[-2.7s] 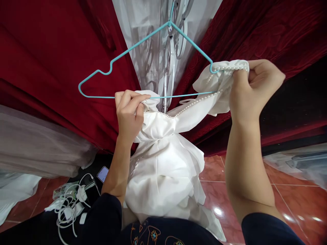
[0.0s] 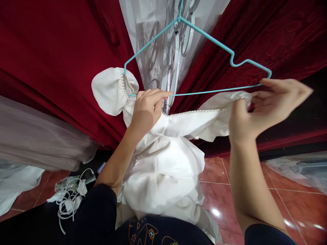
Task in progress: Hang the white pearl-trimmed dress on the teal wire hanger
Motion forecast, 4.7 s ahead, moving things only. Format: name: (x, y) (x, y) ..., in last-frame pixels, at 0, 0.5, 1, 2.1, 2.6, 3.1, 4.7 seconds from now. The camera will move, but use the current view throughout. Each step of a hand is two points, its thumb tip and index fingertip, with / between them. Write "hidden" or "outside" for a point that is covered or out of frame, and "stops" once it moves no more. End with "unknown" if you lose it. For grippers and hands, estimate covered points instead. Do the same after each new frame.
teal wire hanger: (183, 60) (178, 59) (178, 61) (178, 59) (173, 59) stops
left hand: (158, 99)/(172, 98) (157, 100)/(172, 98) (158, 101)/(172, 100) (115, 76)/(119, 68) (124, 108)/(129, 104) (142, 100)/(151, 93) (137, 97)/(149, 98)

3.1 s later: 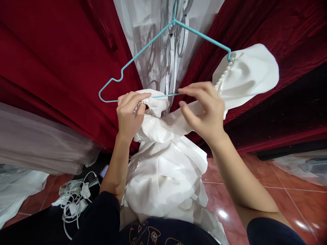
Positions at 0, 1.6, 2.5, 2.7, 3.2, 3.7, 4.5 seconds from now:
white pearl-trimmed dress: (165, 153) (161, 153) (161, 158) (161, 161) (162, 155) stops
teal wire hanger: (173, 61) (172, 62) (185, 62) (187, 63) (184, 63) (183, 63) (179, 61)
left hand: (142, 103)/(150, 96) (136, 100)/(148, 101) (142, 110)/(152, 106) (114, 116)/(111, 115) (120, 62)/(112, 52) (135, 92)/(121, 87) (164, 96)/(175, 94)
right hand: (183, 104)/(178, 93) (243, 93)/(240, 87) (200, 98)/(204, 98) (201, 94)/(204, 96) (199, 91)/(204, 97) (200, 88)/(203, 95) (195, 88)/(201, 94)

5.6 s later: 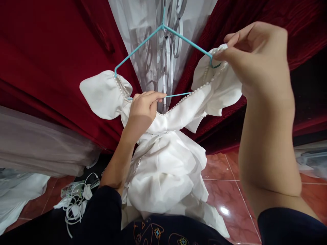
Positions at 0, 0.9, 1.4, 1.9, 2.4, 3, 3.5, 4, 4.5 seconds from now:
left hand: (154, 101)/(168, 101) (128, 92)/(116, 63) (88, 85)/(96, 73) (105, 107)/(104, 113) (112, 116)/(115, 112) (145, 99)/(152, 97) stops
right hand: (223, 56)/(229, 49) (173, 101)/(167, 96) (177, 99)/(172, 96) (179, 99)/(175, 95) (179, 99)/(172, 95) (175, 105)/(169, 98) (207, 85)/(213, 69) (235, 64)/(234, 61) (228, 96)/(222, 91)

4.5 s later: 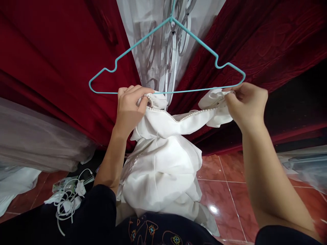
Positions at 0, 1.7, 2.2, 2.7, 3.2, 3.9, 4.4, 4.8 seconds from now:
white pearl-trimmed dress: (162, 151) (159, 149) (161, 149) (162, 147) (161, 144) (161, 144) (160, 143) (160, 141)
teal wire hanger: (169, 60) (184, 61) (183, 60) (175, 59) (170, 59) (172, 60) (173, 57) (176, 58)
left hand: (144, 98)/(154, 97) (113, 47)/(102, 32) (162, 98)/(174, 94) (154, 98)/(171, 95) (148, 102)/(166, 98) (153, 100)/(167, 98) (128, 81)/(111, 59) (100, 81)/(107, 66)
right hand: (228, 98)/(222, 93) (200, 94)/(197, 90) (200, 94)/(196, 89) (250, 90)/(283, 82) (247, 50)/(264, 22) (177, 102)/(174, 95) (180, 99)/(172, 93) (183, 98)/(176, 92)

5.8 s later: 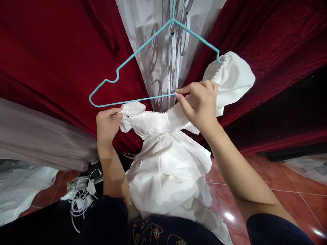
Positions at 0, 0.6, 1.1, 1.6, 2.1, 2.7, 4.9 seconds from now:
white pearl-trimmed dress: (167, 146) (169, 151) (166, 152) (166, 150) (167, 157) (164, 153) (165, 142)
teal wire hanger: (169, 61) (166, 60) (169, 59) (167, 59) (178, 59) (182, 59) (168, 55)
left hand: (120, 115)/(124, 112) (148, 96)/(156, 94) (147, 100)/(159, 99) (143, 99)/(156, 97) (151, 100)/(162, 98) (106, 110)/(102, 114) (127, 75)/(123, 68)
right hand: (177, 95)/(179, 96) (184, 99)/(177, 91) (227, 73)/(236, 61) (256, 63)/(265, 64) (204, 97)/(197, 84) (202, 94)/(193, 90) (237, 29)/(232, 24)

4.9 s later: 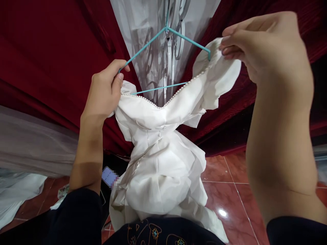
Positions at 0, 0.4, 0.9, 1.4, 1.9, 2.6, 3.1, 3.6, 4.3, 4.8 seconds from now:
white pearl-trimmed dress: (162, 144) (161, 143) (161, 144) (164, 144) (164, 148) (165, 150) (165, 149) (164, 151) (164, 159) (163, 152)
teal wire hanger: (165, 60) (166, 61) (171, 64) (170, 66) (166, 65) (165, 65) (161, 65) (162, 64) (179, 66) (178, 66)
left hand: (125, 77)/(121, 71) (128, 85)/(122, 74) (105, 85)/(115, 73) (98, 108)/(99, 115) (121, 106)/(120, 113) (131, 88)/(130, 103) (129, 91)/(128, 109) (131, 89)/(129, 109) (131, 110)/(128, 115) (93, 71)/(84, 64)
right hand: (226, 40)/(222, 35) (176, 96)/(170, 89) (177, 100)/(172, 98) (175, 98)/(171, 99) (174, 100)/(167, 98) (178, 99)/(171, 95) (210, 69)/(207, 61) (221, 91)/(218, 93) (194, 98)/(187, 96) (193, 101)/(185, 97)

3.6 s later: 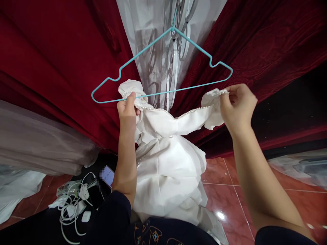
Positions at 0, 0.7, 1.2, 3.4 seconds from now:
white pearl-trimmed dress: (167, 151) (167, 159) (166, 152) (164, 148)
teal wire hanger: (167, 64) (184, 66) (184, 66) (172, 62)
left hand: (135, 88)/(133, 108) (134, 109)/(130, 114) (98, 68)/(91, 61) (130, 42)/(136, 31)
right hand: (225, 92)/(221, 94) (199, 98)/(191, 96) (197, 101)/(189, 97) (254, 60)/(256, 51)

